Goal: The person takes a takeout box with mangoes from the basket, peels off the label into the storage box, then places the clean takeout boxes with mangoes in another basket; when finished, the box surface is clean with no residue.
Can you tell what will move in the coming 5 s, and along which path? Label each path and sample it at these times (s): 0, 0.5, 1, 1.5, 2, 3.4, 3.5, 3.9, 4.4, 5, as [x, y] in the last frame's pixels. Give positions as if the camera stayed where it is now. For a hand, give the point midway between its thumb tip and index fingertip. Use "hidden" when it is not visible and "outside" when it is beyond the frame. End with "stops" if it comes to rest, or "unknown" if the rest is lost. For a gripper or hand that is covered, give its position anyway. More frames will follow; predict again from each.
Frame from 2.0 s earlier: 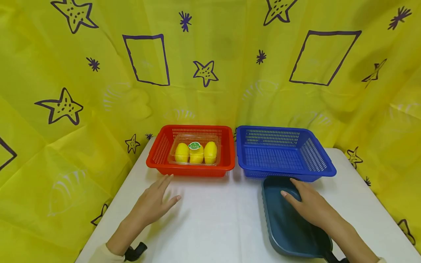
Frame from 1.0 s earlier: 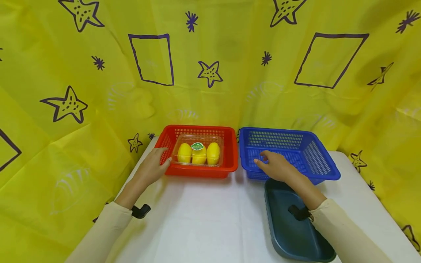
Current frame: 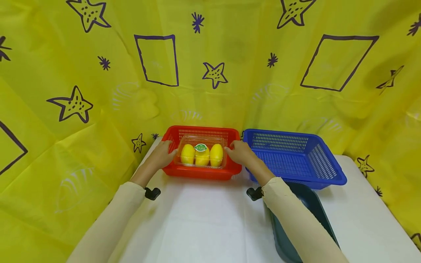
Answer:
clear plastic takeout box of mangoes: [202, 153] [201, 153] [201, 153] [201, 152] [200, 152] [201, 144] [202, 144] [208, 150] [214, 164] [217, 179]
round green and white sticker label: [201, 148] [201, 148] [201, 148] [201, 148] [199, 147] [200, 137] [201, 137] [207, 143] [213, 157] [216, 171]
left hand: [177, 146] [178, 146] [180, 149] [182, 151] [181, 153] [177, 146] [179, 145] [183, 148] [187, 162] [186, 177]
right hand: [231, 148] [226, 153] [224, 154] [224, 153] [224, 152] [228, 145] [229, 146] [238, 148] [248, 163] [252, 179]

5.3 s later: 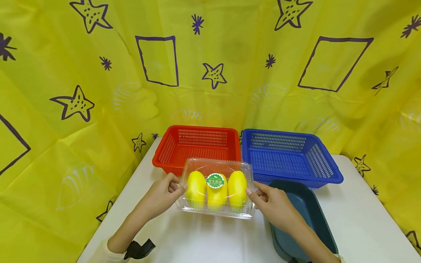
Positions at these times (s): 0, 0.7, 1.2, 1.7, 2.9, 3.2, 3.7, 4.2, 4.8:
clear plastic takeout box of mangoes: [216, 188] [214, 204] stops
round green and white sticker label: [215, 181] [213, 197] stops
left hand: [186, 187] [187, 203] [186, 203] [186, 203] [200, 193] [203, 194] stops
right hand: [252, 188] [247, 203] [244, 204] [244, 205] [238, 193] [229, 193] [219, 197] stops

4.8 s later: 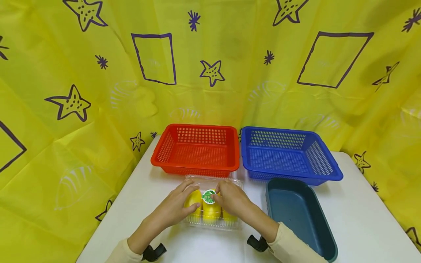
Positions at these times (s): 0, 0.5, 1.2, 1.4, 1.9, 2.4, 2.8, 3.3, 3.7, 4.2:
round green and white sticker label: [210, 197] [210, 197] [210, 197] [210, 197] [210, 197] [210, 197] [211, 196] [215, 194] [233, 189] [270, 193]
right hand: [217, 198] [217, 198] [221, 196] [220, 195] [218, 195] [217, 196] [219, 195] [224, 192] [242, 189] [280, 192]

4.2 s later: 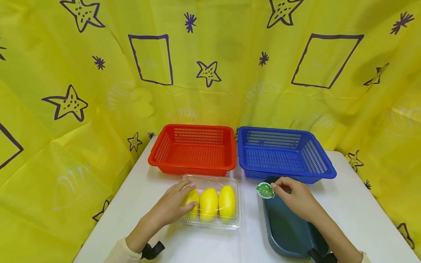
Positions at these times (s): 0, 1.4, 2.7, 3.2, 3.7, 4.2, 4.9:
round green and white sticker label: [265, 191] [285, 218] [287, 218] stops
right hand: [275, 190] [296, 216] [299, 216] [295, 206] [308, 198] [327, 183] [321, 178]

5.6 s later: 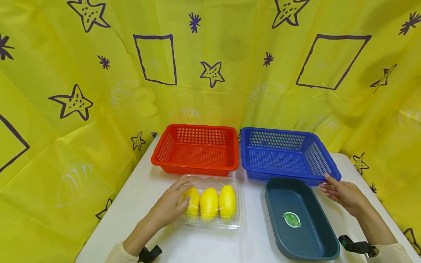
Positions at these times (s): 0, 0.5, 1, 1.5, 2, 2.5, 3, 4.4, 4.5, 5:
clear plastic takeout box of mangoes: [209, 202] [209, 202] [209, 202] [209, 202] [209, 202] [210, 202] [210, 203] [232, 190] [234, 184] [249, 159]
left hand: [195, 192] [184, 189] [185, 191] [185, 191] [185, 192] [185, 192] [186, 192] [203, 173] [206, 168] [222, 147]

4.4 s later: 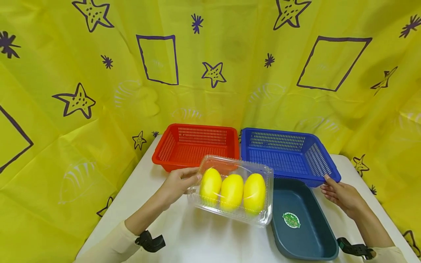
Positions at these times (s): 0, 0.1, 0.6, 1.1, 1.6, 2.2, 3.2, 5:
clear plastic takeout box of mangoes: [232, 190] [235, 183] [249, 159] [262, 143] [272, 139] [276, 144] [282, 155] [281, 158]
left hand: [203, 173] [206, 168] [223, 147] [239, 134] [250, 130] [256, 134] [265, 144] [262, 148]

